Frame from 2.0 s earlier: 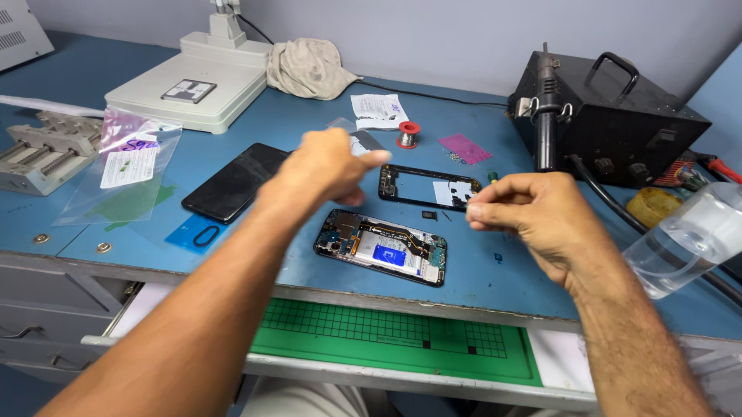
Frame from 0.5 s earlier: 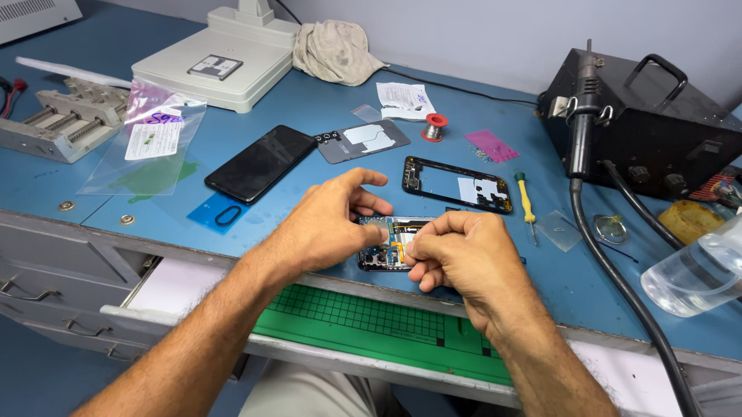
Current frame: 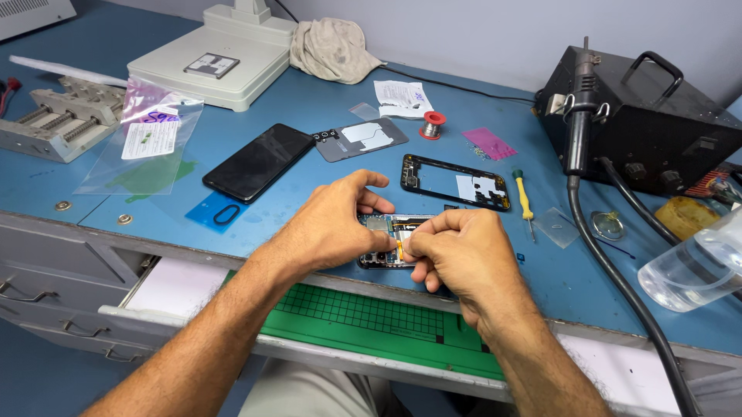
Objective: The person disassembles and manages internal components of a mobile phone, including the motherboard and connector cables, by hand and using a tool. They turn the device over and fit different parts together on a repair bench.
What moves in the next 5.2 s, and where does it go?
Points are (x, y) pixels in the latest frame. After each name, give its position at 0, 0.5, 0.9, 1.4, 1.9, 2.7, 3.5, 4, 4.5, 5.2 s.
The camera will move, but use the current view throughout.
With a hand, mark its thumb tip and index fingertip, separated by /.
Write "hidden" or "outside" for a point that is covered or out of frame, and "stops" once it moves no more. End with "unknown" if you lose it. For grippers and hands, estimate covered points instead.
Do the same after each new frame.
right hand: (412, 243)/(411, 244) (411, 236)/(408, 250) (405, 263)/(414, 240) (405, 276)/(396, 259) (407, 274)/(392, 257) (410, 277)/(406, 261) (408, 277)/(402, 257) (411, 277)/(401, 256) (410, 275)/(402, 257) (417, 274)/(420, 245)

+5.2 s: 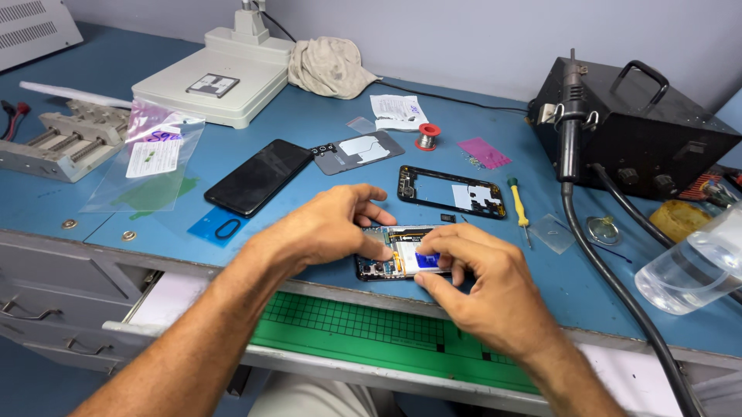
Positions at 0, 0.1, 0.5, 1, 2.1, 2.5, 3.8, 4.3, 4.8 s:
opened smartphone with exposed battery and circuit boards: (414, 253) (414, 253) (413, 257) (430, 195) (406, 209) (406, 215) stops
left hand: (386, 260)/(387, 197) (388, 261)/(385, 193) (378, 303)/(390, 176) (415, 178)/(364, 163) (441, 219)/(392, 174) (442, 225)/(390, 173) stops
right hand: (419, 282)/(421, 253) (422, 286)/(421, 257) (424, 298)/(416, 239) (444, 203)/(443, 186) (449, 196)/(440, 190) (451, 202)/(442, 196) (449, 200)/(441, 194) (446, 203)/(439, 196) (447, 206)/(437, 200)

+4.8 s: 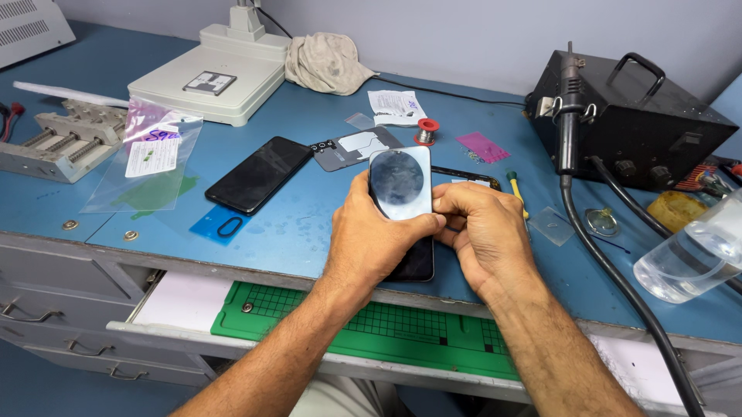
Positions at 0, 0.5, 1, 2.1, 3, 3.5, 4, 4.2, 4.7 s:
left hand: (440, 220)/(388, 172) (439, 221)/(385, 171) (440, 221)/(385, 170) (443, 224)/(387, 159) (445, 225)/(387, 159) (444, 225)/(388, 161) (393, 184)/(384, 174) (377, 187)/(384, 168) (381, 186)/(387, 161)
right hand: (444, 201)/(434, 196) (445, 201)/(436, 196) (445, 202)/(435, 196) (448, 200)/(440, 196) (448, 203)/(438, 199) (446, 202)/(439, 198) (451, 205)/(440, 200) (447, 216)/(444, 204) (450, 217)/(452, 204)

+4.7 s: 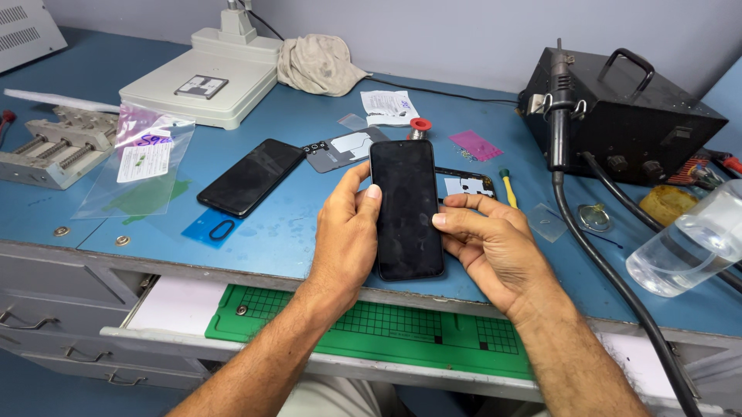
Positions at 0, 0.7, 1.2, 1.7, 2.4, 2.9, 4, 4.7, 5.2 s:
opened smartphone with exposed battery and circuit boards: (407, 210) (375, 200) (390, 205) (395, 210) (400, 226) (390, 216) (391, 221) (359, 195) (363, 185)
black and orange flex cable: hidden (391, 209) (406, 215) (411, 221) (414, 240) (406, 224) (405, 227) (382, 202) (390, 196)
left hand: (374, 188)/(380, 162) (337, 153)/(396, 164) (358, 155)/(407, 163) (379, 158)/(427, 172) (392, 167)/(442, 190) (366, 162)/(419, 177) (396, 180)/(414, 183) (376, 167)/(359, 152) (387, 175)/(361, 146)
right hand: (444, 217)/(446, 204) (418, 169)/(423, 163) (405, 175)/(405, 165) (412, 180)/(416, 175) (430, 197)/(451, 142) (427, 198)/(427, 190) (445, 186)/(448, 180) (401, 242)/(404, 238) (406, 233)/(404, 234)

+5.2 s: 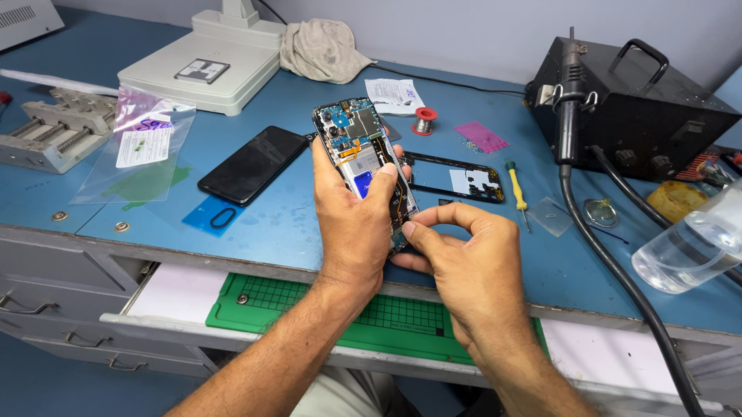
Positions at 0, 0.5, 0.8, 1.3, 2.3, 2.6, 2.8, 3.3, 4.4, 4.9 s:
opened smartphone with exposed battery and circuit boards: (366, 174) (369, 173) (359, 178) (361, 183) (352, 177) (352, 178) (359, 185) (386, 201) stops
black and orange flex cable: (393, 185) (393, 178) (386, 185) (389, 195) (373, 170) (373, 172) (382, 190) (444, 187) (538, 208) (546, 213)
left hand: (391, 164)/(365, 134) (395, 169)/(372, 134) (379, 166)/(352, 133) (396, 174)/(358, 139) (387, 167)/(348, 137) (386, 170)/(348, 139) (388, 176)/(347, 138) (397, 166)/(390, 155) (383, 165)/(409, 167) (384, 164)/(410, 167)
right hand: (409, 224)/(407, 226) (401, 228)/(402, 231) (404, 221)/(407, 219) (404, 224)/(404, 226) (395, 226)/(402, 227) (386, 225)/(391, 230) (419, 186)/(426, 185) (457, 141)/(452, 139) (555, 120)/(541, 171) (569, 111)/(548, 159)

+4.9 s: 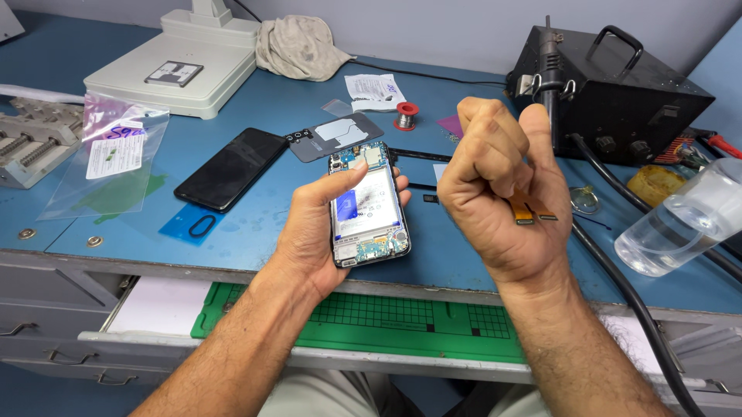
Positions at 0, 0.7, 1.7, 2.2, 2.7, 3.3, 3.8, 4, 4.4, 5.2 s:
opened smartphone with exposed battery and circuit boards: (366, 203) (372, 191) (390, 202) (391, 196) (399, 197) (404, 198) (398, 207) (360, 182) (340, 157) (350, 159)
black and orange flex cable: (524, 204) (497, 205) (412, 194) (405, 195) (413, 212) (419, 213) (414, 220) (380, 183) (359, 150) (371, 152)
left hand: (360, 162)/(388, 164) (357, 179)/(392, 143) (423, 204)/(392, 149) (413, 202)/(390, 137) (421, 198)/(398, 135) (426, 203)/(400, 133) (421, 208)/(400, 146) (379, 169)/(346, 136) (378, 166)/(311, 116) (385, 179)/(316, 116)
right hand: (542, 101)/(523, 150) (467, 142)/(471, 175) (411, 138)/(411, 143) (427, 154)/(412, 156) (429, 162)/(415, 152) (430, 164)/(422, 150) (424, 170)/(411, 160) (433, 169)/(407, 177) (402, 188)/(396, 179) (417, 197)/(400, 181)

